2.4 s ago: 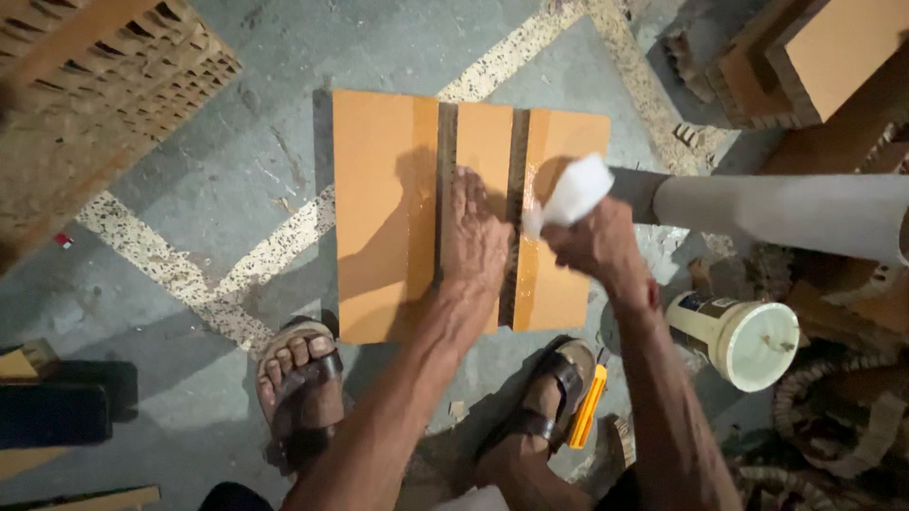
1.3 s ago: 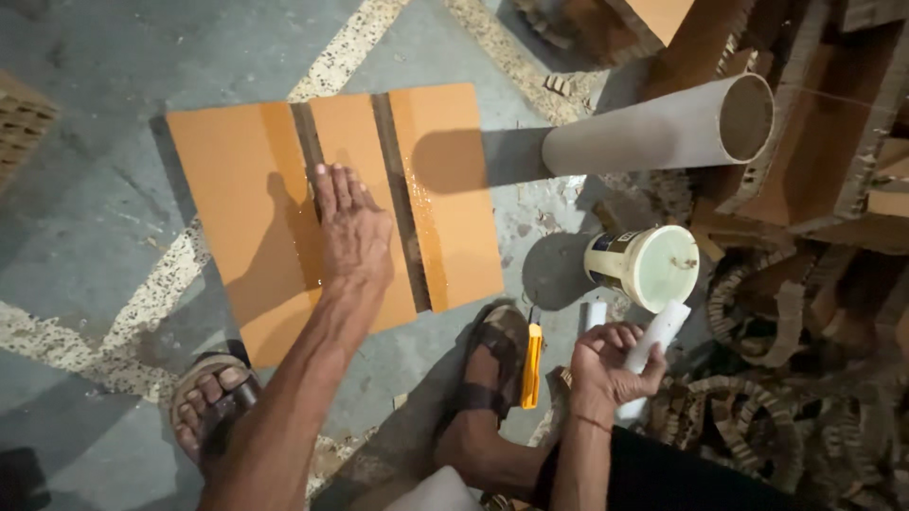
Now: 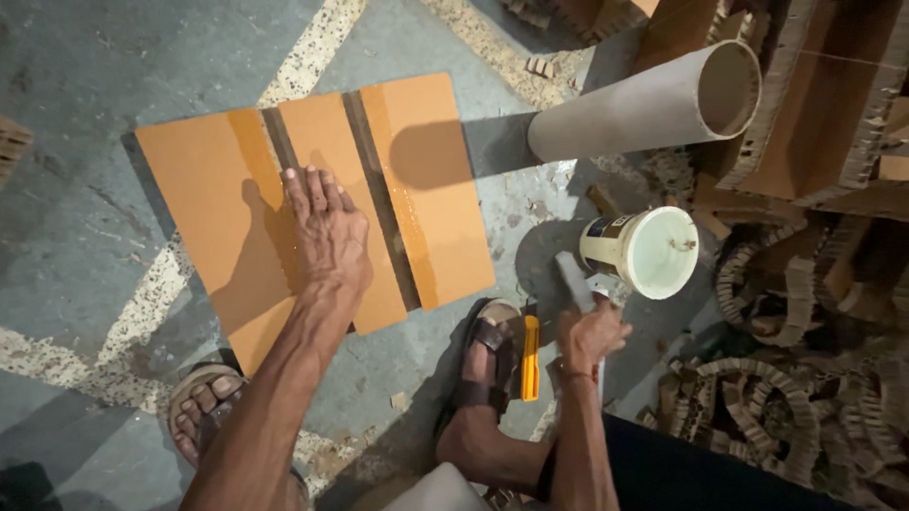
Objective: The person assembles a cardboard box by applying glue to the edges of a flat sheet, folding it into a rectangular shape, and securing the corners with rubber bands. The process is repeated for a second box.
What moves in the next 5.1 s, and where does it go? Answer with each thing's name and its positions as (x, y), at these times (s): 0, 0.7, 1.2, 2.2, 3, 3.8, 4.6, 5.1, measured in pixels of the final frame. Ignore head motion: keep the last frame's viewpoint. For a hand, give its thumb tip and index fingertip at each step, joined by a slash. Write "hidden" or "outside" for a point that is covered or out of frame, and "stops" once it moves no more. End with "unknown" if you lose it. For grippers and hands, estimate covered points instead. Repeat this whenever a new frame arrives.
grooved honeycomb cardboard sheet: (324, 216) (324, 216) (328, 224) (305, 221) (318, 221) (329, 207) (329, 213) (336, 226)
white foam glue applicator: (577, 284) (599, 307) (588, 302) stops
left hand: (340, 231)/(327, 184) (341, 245)/(328, 188) (338, 223)/(324, 184) (349, 254)/(338, 219) (263, 241)/(211, 215) (317, 238)/(237, 189) (392, 242)/(251, 192) (386, 233)/(249, 195)
right hand: (574, 312)/(599, 303) (593, 320)/(614, 307) (434, 254)/(478, 220) (372, 264)/(398, 178) (379, 255)/(395, 181) (359, 248)/(382, 180) (352, 286)/(409, 227) (511, 288)/(519, 266)

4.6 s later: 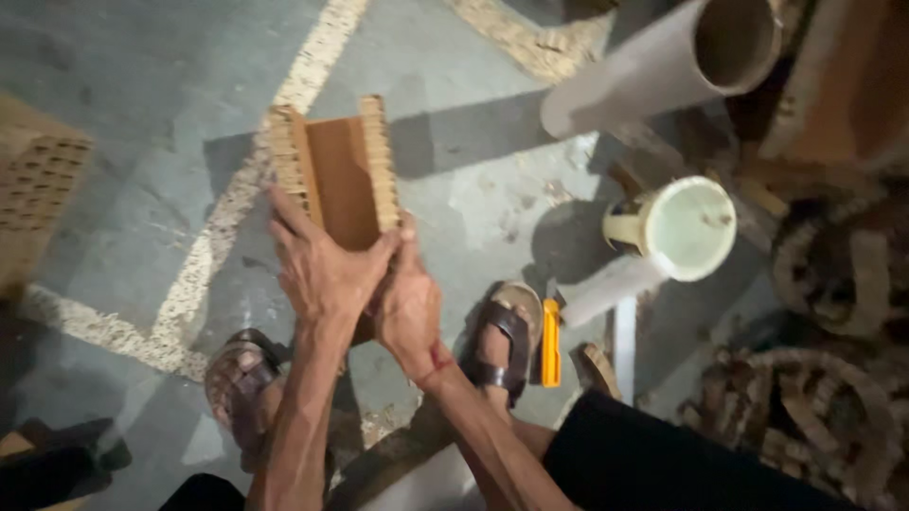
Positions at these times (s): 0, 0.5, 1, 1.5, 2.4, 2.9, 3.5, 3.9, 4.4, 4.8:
grooved honeycomb cardboard sheet: (338, 206) (346, 218) (346, 225) (420, 223) (416, 282) (403, 265) (352, 284) (347, 281) (354, 282) (410, 256)
left hand: (399, 231)/(265, 189) (395, 223)/(264, 192) (399, 222)/(270, 196) (437, 325)/(285, 256) (401, 338)/(298, 246) (387, 351)/(287, 229) (399, 333)/(297, 225) stops
right hand: (364, 275)/(416, 216) (527, 274)/(535, 252) (550, 271)/(558, 277) (568, 177)/(558, 174) (331, 219)/(336, 203) (312, 181)/(321, 170) (297, 282)/(275, 280) (315, 256)/(297, 260) (321, 240)/(320, 240) (377, 286)/(374, 267)

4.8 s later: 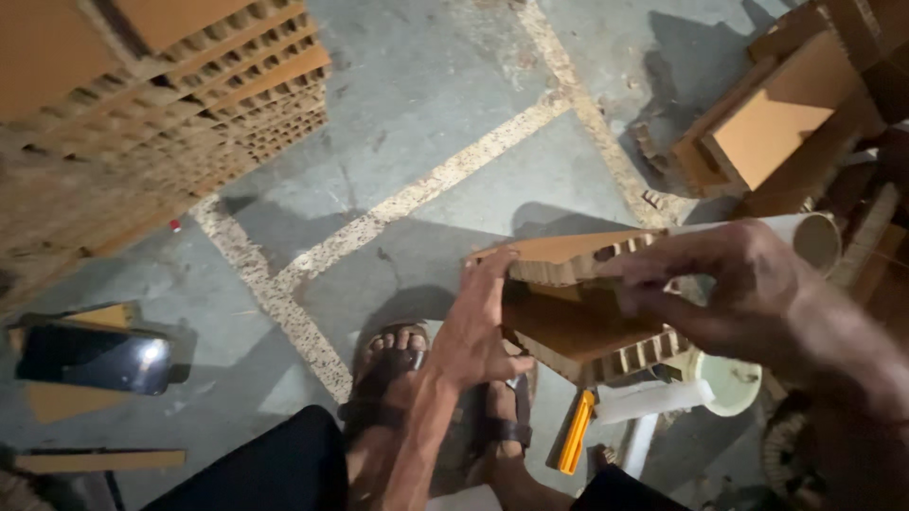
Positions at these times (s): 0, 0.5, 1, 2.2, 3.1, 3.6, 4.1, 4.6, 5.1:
grooved honeycomb cardboard sheet: (582, 305) (535, 295) (479, 270) (507, 283) (534, 300) (536, 301) (572, 286) (563, 289) (608, 296)
bunch of colored rubber bands: hidden hidden (783, 249) (766, 290) (583, 330) (582, 329) hidden hidden hidden
yellow rubber band: hidden hidden hidden hidden hidden hidden (707, 271) (665, 264) (625, 257)
left hand: (539, 367)/(510, 250) (505, 350)/(474, 253) (484, 338)/(448, 266) (495, 350)/(463, 267) (520, 367)/(491, 279) (519, 361)/(484, 280) (523, 350)/(505, 240) (515, 352)/(506, 237) (573, 263)/(596, 221)
right hand: (644, 304)/(625, 295) (779, 349)/(781, 326) (858, 229)/(851, 202) (794, 310)/(789, 302) (591, 350)/(597, 344) (594, 356)/(593, 356) (709, 301)/(715, 289) (596, 269)/(596, 257) (601, 272)/(600, 254)

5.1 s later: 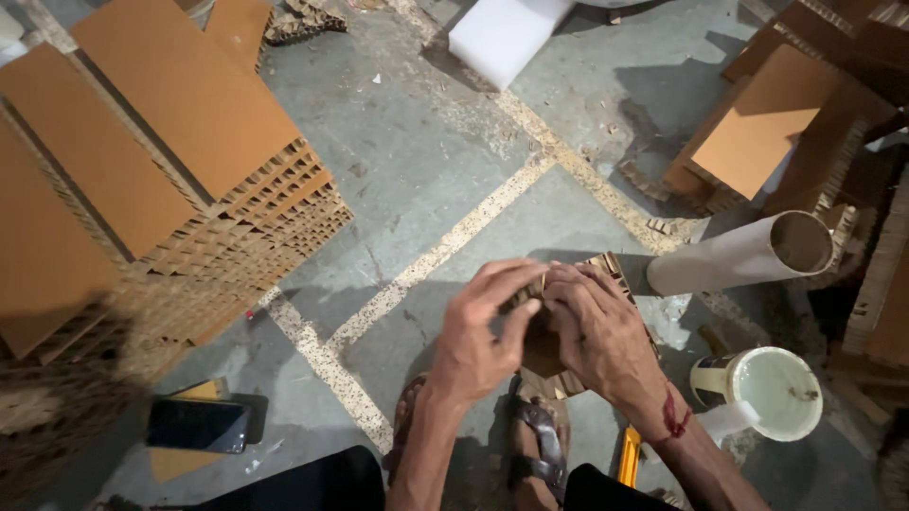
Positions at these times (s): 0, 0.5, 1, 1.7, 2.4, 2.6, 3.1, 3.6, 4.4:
grooved honeycomb cardboard sheet: (568, 326) (568, 330) (561, 330) (567, 332) (568, 336) (567, 329) (572, 339) (600, 326) (598, 326)
yellow rubber band: (574, 291) (538, 290) (532, 333) (551, 313) (575, 314) (573, 307) (589, 306) (604, 304) (636, 383)
left hand: (534, 303)/(541, 266) (526, 284)/(527, 285) (488, 318)/(514, 300) (489, 297)/(509, 299) (520, 296)/(541, 288) (525, 291)/(537, 279) (603, 329)/(609, 245) (583, 400)/(577, 263) (616, 388)/(574, 360)
right hand: (560, 307)/(552, 292) (568, 302)/(561, 290) (570, 298)/(582, 297) (618, 275)/(622, 268) (629, 283)/(645, 252) (634, 282)/(635, 258) (619, 285)/(622, 261) (637, 277)/(645, 252) (630, 402)/(688, 354)

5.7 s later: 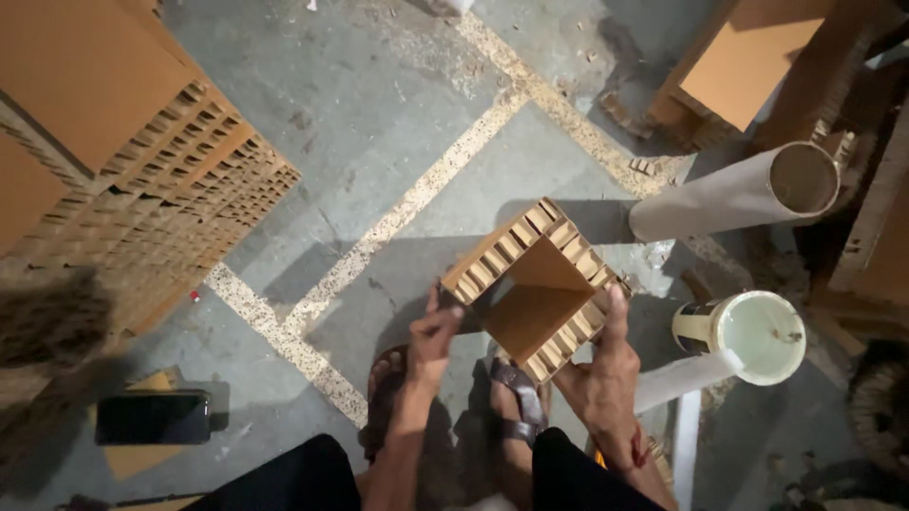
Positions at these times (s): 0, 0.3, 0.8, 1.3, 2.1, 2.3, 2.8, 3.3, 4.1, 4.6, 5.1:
grooved honeycomb cardboard sheet: (535, 291) (537, 287) (530, 286) (515, 315) (543, 290) (500, 250) (481, 231) (477, 219) (478, 228) (485, 228) outside
yellow rubber band: hidden hidden (476, 315) (472, 330) (492, 272) (497, 258) (483, 237) (481, 236) (483, 241) (496, 226) hidden
left hand: (456, 312)/(466, 315) (448, 303)/(407, 252) (468, 287)/(458, 248) (476, 295)/(467, 256) (492, 284)/(469, 248) (491, 289)/(447, 269) (459, 272)/(433, 245) (457, 259)/(439, 237) (458, 257)/(440, 227) (416, 237)/(413, 209) (411, 239)/(401, 215)
right hand: (541, 344)/(625, 286) (536, 354)/(591, 308) (564, 315)/(566, 308) (553, 336)/(556, 315) (551, 325)/(545, 298) (547, 288)/(539, 273) (503, 275)/(541, 229) (504, 266)/(524, 222) (504, 271)/(516, 238) (528, 314)/(541, 286) outside

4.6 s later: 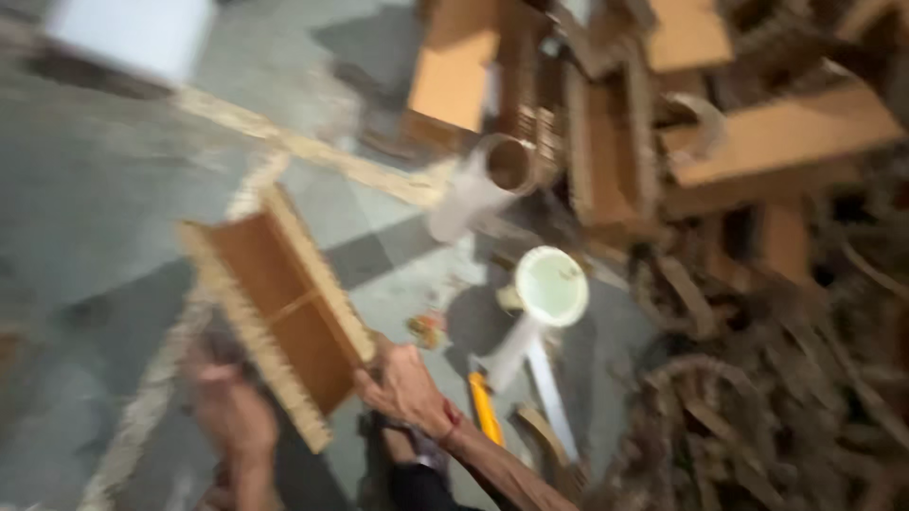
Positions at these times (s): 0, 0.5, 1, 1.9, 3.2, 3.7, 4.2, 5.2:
grooved honeycomb cardboard sheet: (281, 312) (853, 291) (870, 360) hidden hidden hidden hidden (739, 335)
white foam glue applicator: (514, 351) (514, 351) (514, 351) (514, 351) (514, 351) (514, 351) (514, 351) (627, 295)
grooved honeycomb cardboard sheet: outside outside outside outside outside (3, 338) (307, 287) (328, 314)
left hand: (205, 359)/(201, 328) (210, 359)/(197, 337) (241, 364)/(225, 343) (157, 407)/(90, 415) outside (320, 307)/(181, 280) (296, 325)/(274, 318) (238, 343)/(241, 358)
right hand: (360, 369)/(364, 336) (753, 404)/(749, 404) (765, 373)/(779, 376) (454, 446)/(451, 438) (354, 487)/(347, 468) (377, 433)/(369, 408) (471, 436)/(469, 422) (612, 297)/(618, 289)

